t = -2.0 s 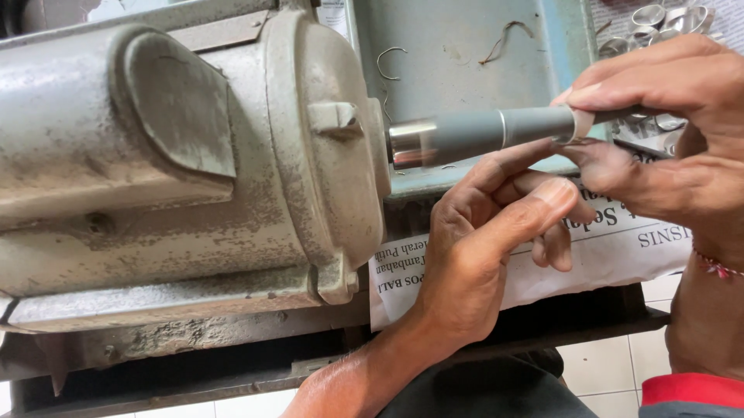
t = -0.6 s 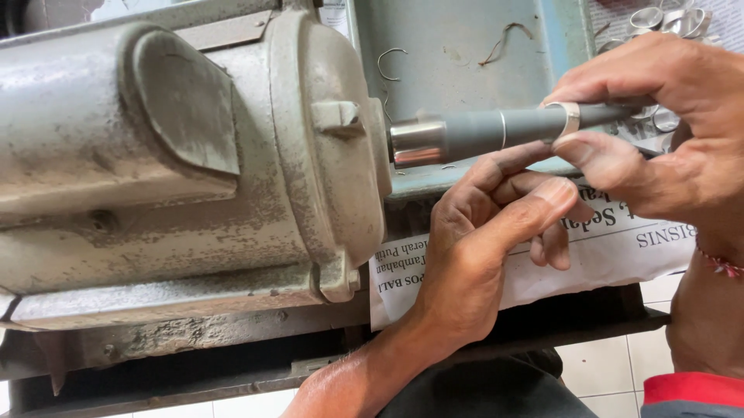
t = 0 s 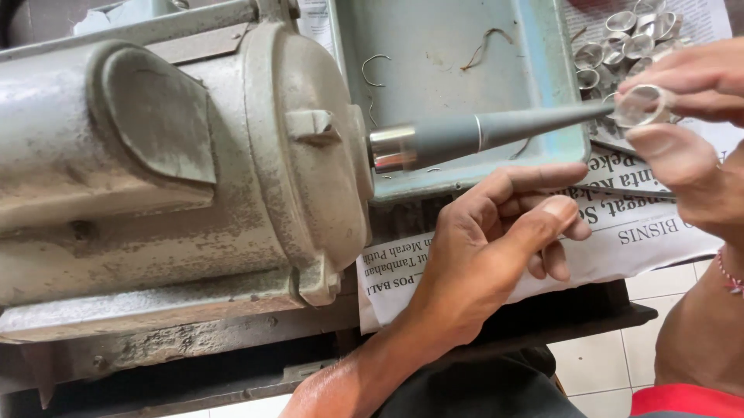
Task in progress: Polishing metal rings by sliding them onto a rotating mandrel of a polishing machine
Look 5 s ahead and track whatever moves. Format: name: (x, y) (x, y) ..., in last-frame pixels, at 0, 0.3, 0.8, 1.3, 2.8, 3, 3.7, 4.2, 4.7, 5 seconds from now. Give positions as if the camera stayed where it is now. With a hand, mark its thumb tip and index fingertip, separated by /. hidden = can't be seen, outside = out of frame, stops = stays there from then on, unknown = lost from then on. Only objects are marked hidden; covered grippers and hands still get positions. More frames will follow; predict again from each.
wide silver ring: (642, 107) (645, 190) (605, 210) (575, 198) (588, 194) (591, 188) (573, 183) (627, 138) (603, 122) (580, 127)
left hand: (566, 204)/(582, 170) (602, 225)/(588, 163) (613, 242)/(604, 176) (577, 231)/(595, 184) (582, 213)/(582, 160) (583, 216)/(581, 164) (574, 207)/(571, 160) (553, 197)/(566, 162) (549, 193)/(562, 158) (548, 193)/(560, 158)
right hand: (668, 155)/(641, 95) (652, 210)/(610, 182) (650, 214)/(602, 193) (697, 172)/(614, 179) (599, 221)/(642, 175) (596, 210)/(639, 171) (578, 193)/(591, 165) (604, 146)/(633, 118) (566, 137)/(609, 106) (575, 137)/(588, 102)

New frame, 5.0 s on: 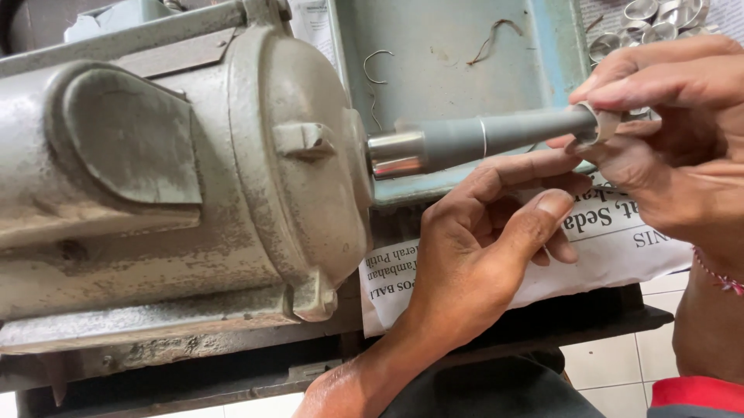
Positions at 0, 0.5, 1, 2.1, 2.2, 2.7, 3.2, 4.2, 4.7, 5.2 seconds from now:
wide silver ring: (596, 124) (581, 120) (572, 120) (578, 123) (577, 123) (573, 121) (627, 111) (650, 110) (646, 114) (642, 111)
left hand: (560, 196)/(573, 158) (552, 193)/(564, 149) (548, 189)/(562, 150) (556, 203)/(566, 145) (556, 203)/(565, 143) (558, 206)/(569, 137) (563, 200)/(577, 138) (567, 202)/(592, 180) stops
right hand: (590, 135)/(605, 97) (572, 132)/(587, 101) (564, 124)/(583, 99) (559, 137)/(595, 109) (559, 135)/(596, 110) (563, 136)/(602, 114) (596, 130)/(658, 85) (654, 99)/(699, 87) (662, 116)/(675, 102) (639, 131)/(686, 76)

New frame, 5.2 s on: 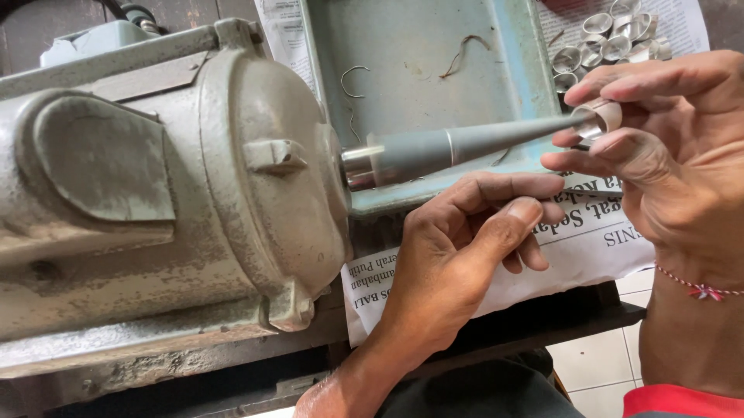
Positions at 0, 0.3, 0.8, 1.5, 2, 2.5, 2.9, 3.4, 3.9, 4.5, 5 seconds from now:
wide silver ring: (598, 118) (584, 123) (542, 135) (510, 140) (512, 148) (510, 152) (526, 138) (539, 136) (539, 136) (535, 135) (531, 134)
left hand: (531, 205)/(553, 186) (531, 205)/(557, 184) (527, 205)/(545, 190) (530, 209)/(542, 206) (540, 215)/(551, 209) (509, 225)/(517, 228) (516, 216)/(523, 213) (517, 216)/(525, 210) (517, 219)/(524, 217) stops
right hand: (596, 137)/(634, 86) (568, 147)/(602, 98) (541, 156)/(551, 118) (510, 160)/(521, 119) (515, 159)/(513, 125) (507, 164)/(508, 128) (518, 159)/(526, 117) (531, 159)/(542, 112) (531, 159)/(543, 111) (527, 160)/(539, 111) (523, 163)/(535, 111)

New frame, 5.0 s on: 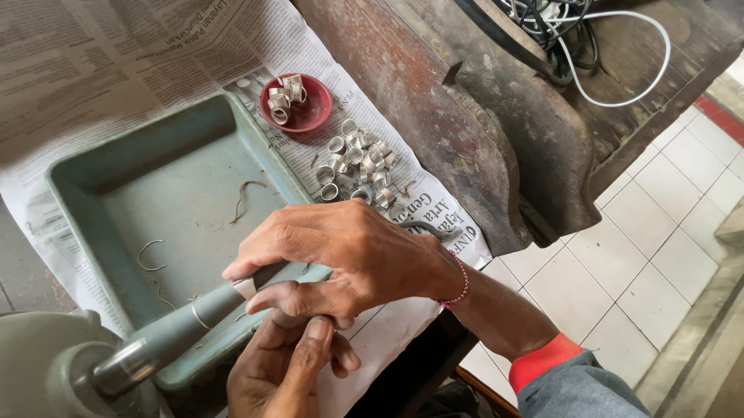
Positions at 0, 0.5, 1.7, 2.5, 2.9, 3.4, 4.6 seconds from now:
left hand: (323, 321)/(332, 314) (323, 322)/(334, 319) (289, 318)/(296, 289) (293, 317)/(303, 298) (295, 318)/(304, 305) (293, 317)/(308, 303) (297, 317)/(311, 317)

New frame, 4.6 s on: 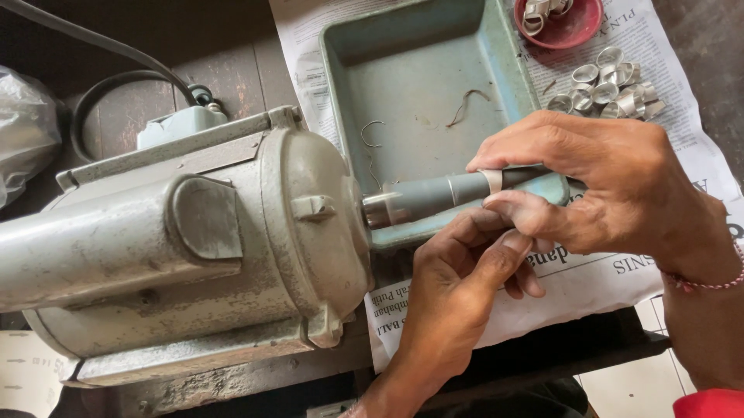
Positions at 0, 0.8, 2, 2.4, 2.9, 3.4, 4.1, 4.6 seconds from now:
wide silver ring: (492, 181) (490, 181) (490, 184) (488, 184) (493, 185) (563, 167) (568, 238) (563, 243)
left hand: (524, 232)/(533, 238) (523, 236)/(531, 237) (524, 233)/(531, 233) (527, 232)/(535, 238) (527, 232)/(533, 238) (526, 234)/(543, 216) (572, 264)/(565, 227) (558, 268)/(566, 224)
right hand: (496, 198)/(488, 163) (496, 192)/(486, 170) (495, 205)/(487, 162) (498, 197)/(485, 163) (500, 199)/(491, 162) (557, 188)/(560, 139) (582, 245)/(597, 229) (581, 255)/(595, 235)

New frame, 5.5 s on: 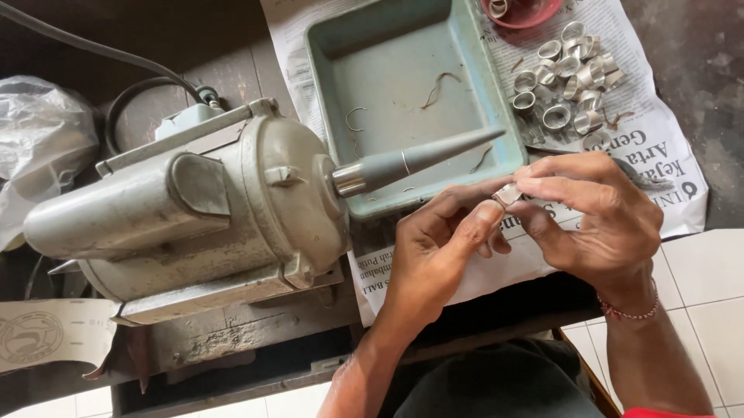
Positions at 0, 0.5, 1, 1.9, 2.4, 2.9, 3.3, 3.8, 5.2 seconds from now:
wide silver ring: (508, 196) (505, 196) (508, 194) (505, 198) (504, 199) (505, 200) (502, 197) (541, 173) (482, 148)
left hand: (492, 208)/(507, 183) (498, 204)/(509, 177) (505, 210)/(505, 177) (494, 212)/(495, 187) (489, 211)/(499, 185) (484, 207)/(501, 184) (485, 205)/(492, 183) (483, 204)/(497, 182) (466, 201)/(474, 166)
right hand: (519, 202)/(534, 184) (509, 199)/(527, 187) (528, 190)/(531, 188) (514, 211)/(522, 182) (511, 215)/(521, 183) (500, 223)/(513, 181) (504, 215)/(513, 182) (537, 188)/(561, 154) (483, 160)/(485, 121)

